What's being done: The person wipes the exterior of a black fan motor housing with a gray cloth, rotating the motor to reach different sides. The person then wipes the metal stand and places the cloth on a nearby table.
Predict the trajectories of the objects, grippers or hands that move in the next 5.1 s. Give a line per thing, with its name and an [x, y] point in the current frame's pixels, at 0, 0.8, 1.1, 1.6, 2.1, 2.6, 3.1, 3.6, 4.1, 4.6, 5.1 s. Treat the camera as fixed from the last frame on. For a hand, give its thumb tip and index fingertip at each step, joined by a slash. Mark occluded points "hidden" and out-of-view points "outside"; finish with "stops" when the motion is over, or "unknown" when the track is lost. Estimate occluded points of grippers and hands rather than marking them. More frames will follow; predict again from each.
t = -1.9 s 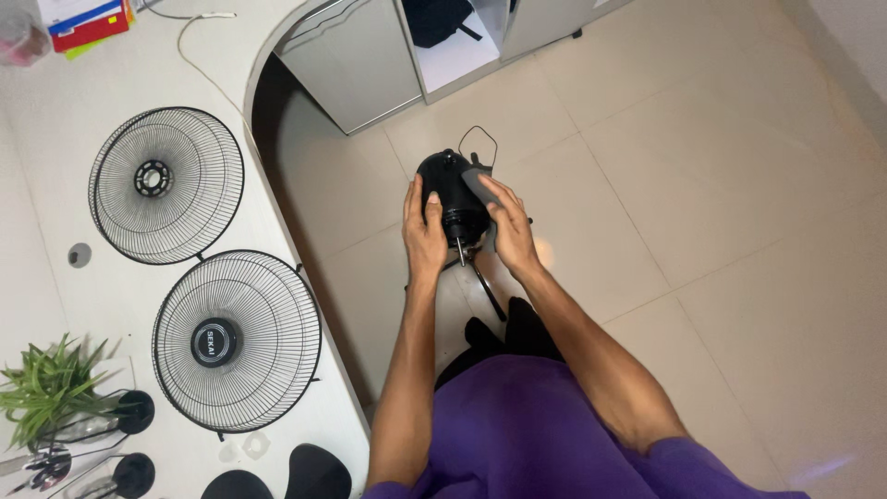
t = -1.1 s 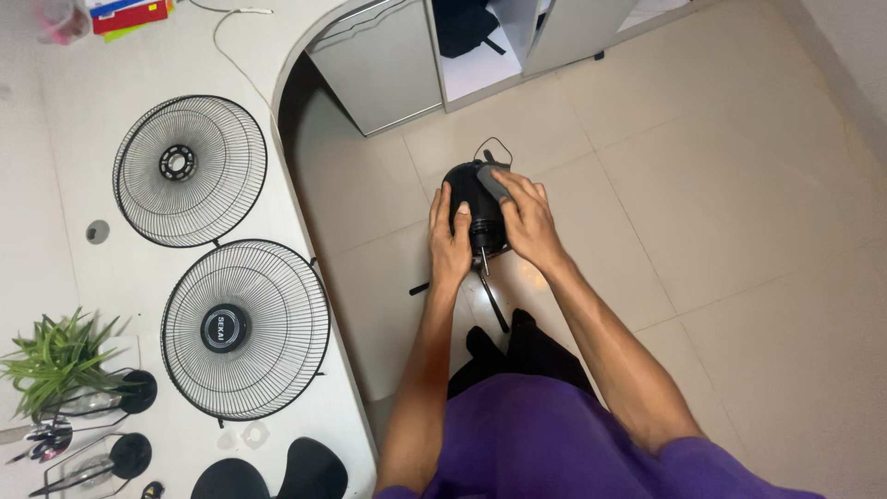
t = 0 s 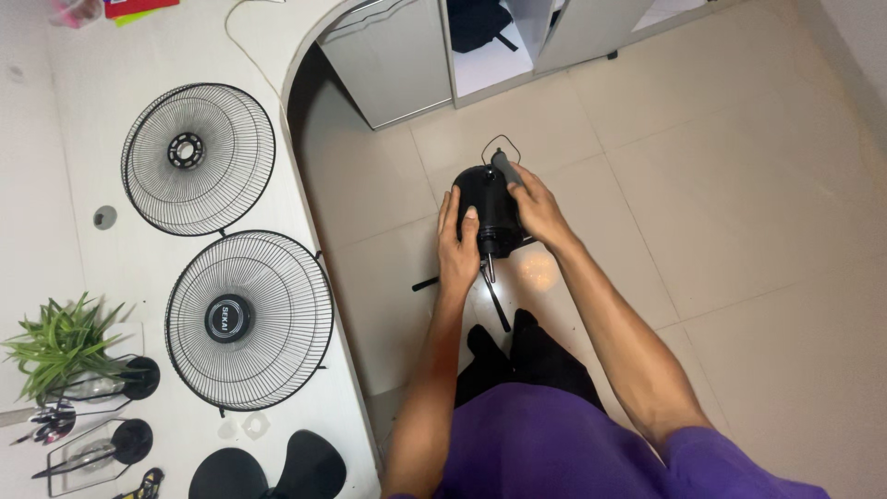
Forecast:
gray cloth: [506, 171] [511, 182] [496, 166] [492, 166] [502, 185] [508, 180] [499, 189] [493, 201] [495, 200] [498, 185] [504, 186]
right hand: [514, 184]/[510, 162] [511, 198]/[515, 174] [506, 177]/[496, 155] [509, 177]/[493, 159] [508, 210]/[506, 181] [512, 197]/[508, 169] [513, 208]/[500, 179] [512, 229]/[495, 202] [511, 226]/[497, 200] [507, 202]/[499, 178] [512, 200]/[505, 175]

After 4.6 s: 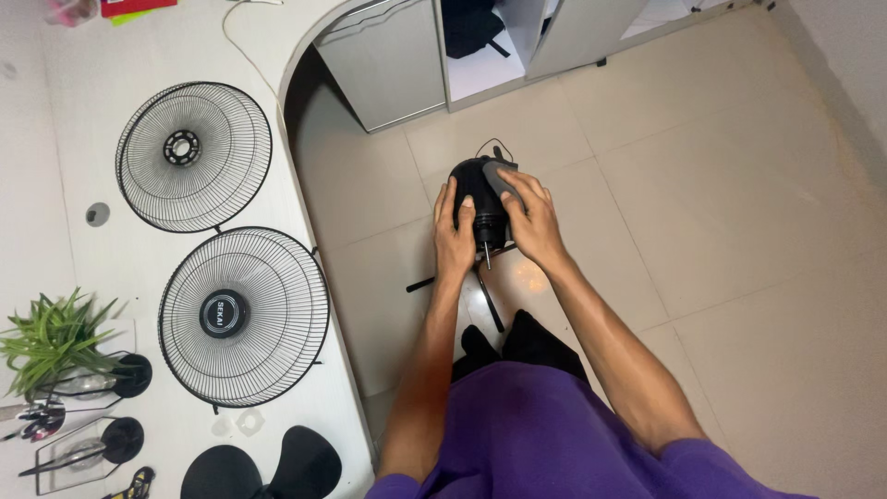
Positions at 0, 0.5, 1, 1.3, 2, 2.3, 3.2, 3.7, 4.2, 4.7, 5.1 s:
gray cloth: [499, 177] [504, 179] [491, 187] [489, 188] [488, 202] [513, 190] [507, 174] [499, 174] [497, 171] [510, 182] [512, 174]
right hand: [507, 194]/[499, 170] [513, 193]/[505, 167] [508, 208]/[492, 185] [503, 215]/[489, 193] [504, 230]/[491, 208] [521, 204]/[516, 178] [514, 191]/[508, 167] [504, 182]/[493, 163] [503, 189]/[498, 162] [513, 202]/[512, 177] [515, 182]/[510, 160]

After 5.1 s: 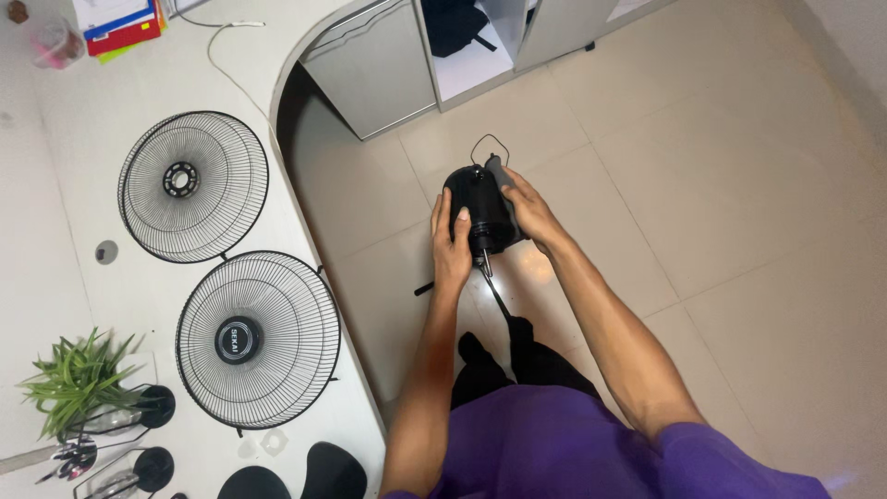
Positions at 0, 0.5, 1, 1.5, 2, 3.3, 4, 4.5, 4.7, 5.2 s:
gray cloth: [500, 177] [489, 187] [481, 205] [488, 200] [504, 214] [492, 182] [474, 166] [477, 168] [490, 181] [489, 176]
right hand: [504, 185]/[497, 163] [502, 204]/[489, 181] [496, 234]/[478, 211] [501, 224]/[486, 199] [513, 229]/[502, 200] [496, 192]/[492, 174] [491, 178]/[482, 165] [495, 181]/[482, 166] [497, 181]/[485, 173] [499, 184]/[490, 164]

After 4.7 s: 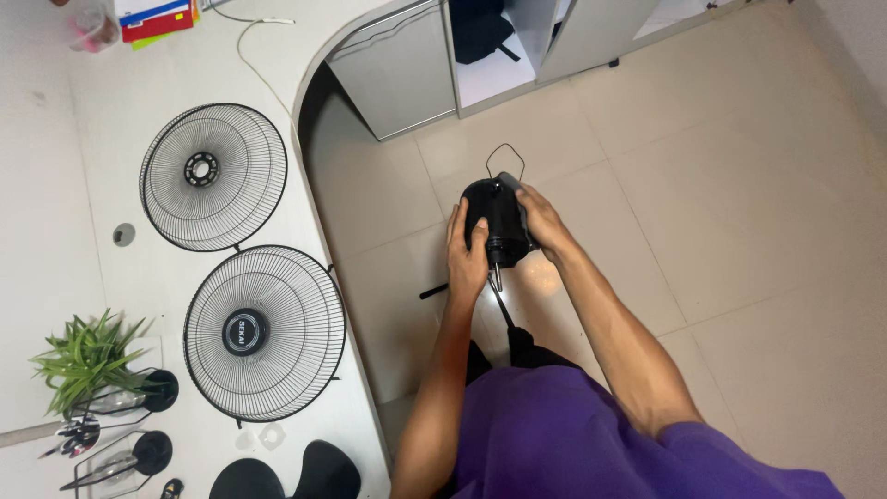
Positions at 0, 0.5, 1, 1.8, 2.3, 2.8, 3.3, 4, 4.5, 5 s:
gray cloth: [511, 187] [510, 183] [512, 193] [511, 190] [514, 198] [513, 198] [520, 199] [523, 214] [523, 219] [510, 226]
right hand: [518, 188]/[506, 179] [520, 191]/[512, 171] [520, 214]/[515, 189] [519, 208]/[512, 182] [522, 216]/[515, 192] [517, 220]/[509, 189] [524, 206]/[519, 180] [528, 217]/[524, 196] [528, 217]/[524, 195] [519, 240]/[508, 217]

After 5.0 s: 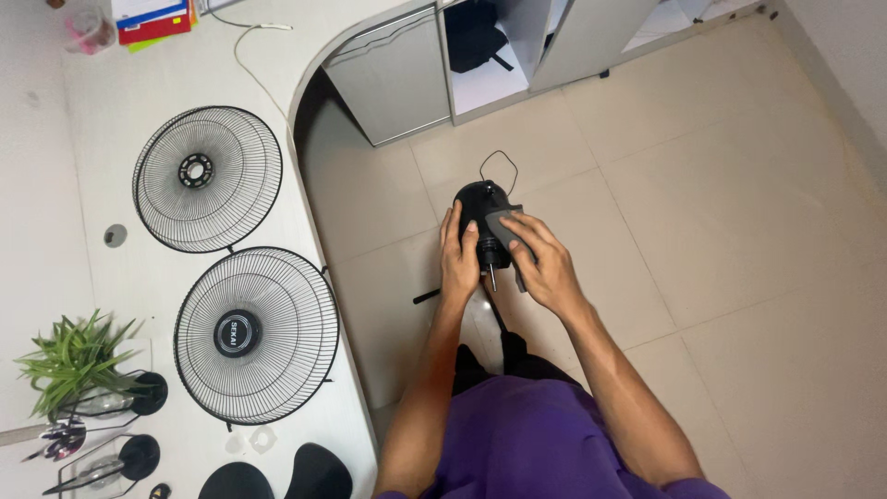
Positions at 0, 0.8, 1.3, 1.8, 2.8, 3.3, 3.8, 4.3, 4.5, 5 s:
gray cloth: [506, 229] [516, 228] [498, 226] [488, 229] [499, 211] [490, 260] [472, 295] [392, 223] [423, 177] [469, 231]
left hand: [470, 224]/[457, 201] [466, 224]/[455, 203] [462, 226]/[457, 203] [464, 228]/[460, 203] [463, 227]/[460, 203] [446, 245]/[450, 226] [456, 299]/[468, 286] [385, 218]/[392, 220] [429, 184]/[417, 170] [474, 255]/[471, 224]
right hand: [515, 242]/[504, 220] [523, 233]/[518, 214] [503, 244]/[495, 219] [493, 250]/[485, 228] [500, 229]/[496, 211] [496, 256]/[485, 231] [498, 274]/[472, 281] [516, 237]/[504, 227] [508, 212]/[506, 194] [508, 224]/[499, 203]

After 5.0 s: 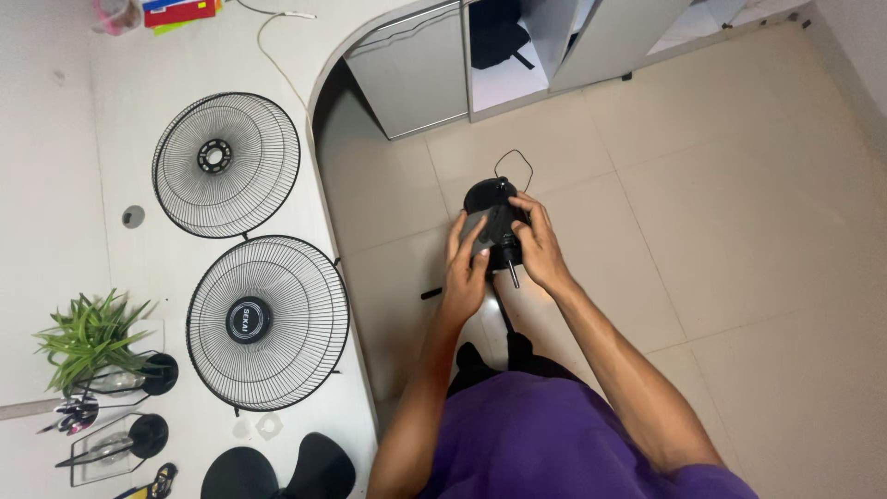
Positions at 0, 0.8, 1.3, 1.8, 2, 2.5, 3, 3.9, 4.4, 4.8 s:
gray cloth: [480, 227] [491, 201] [493, 226] [481, 212] [488, 227] [463, 217] [452, 204] [487, 215] [465, 207] [473, 203]
left hand: [483, 251]/[482, 220] [481, 219]/[488, 195] [495, 251]/[503, 224] [489, 226]/[490, 204] [495, 245]/[496, 223] [467, 231]/[468, 220] [456, 211]/[457, 205] [492, 233]/[490, 212] [467, 217]/[468, 201] [469, 214]/[465, 194]

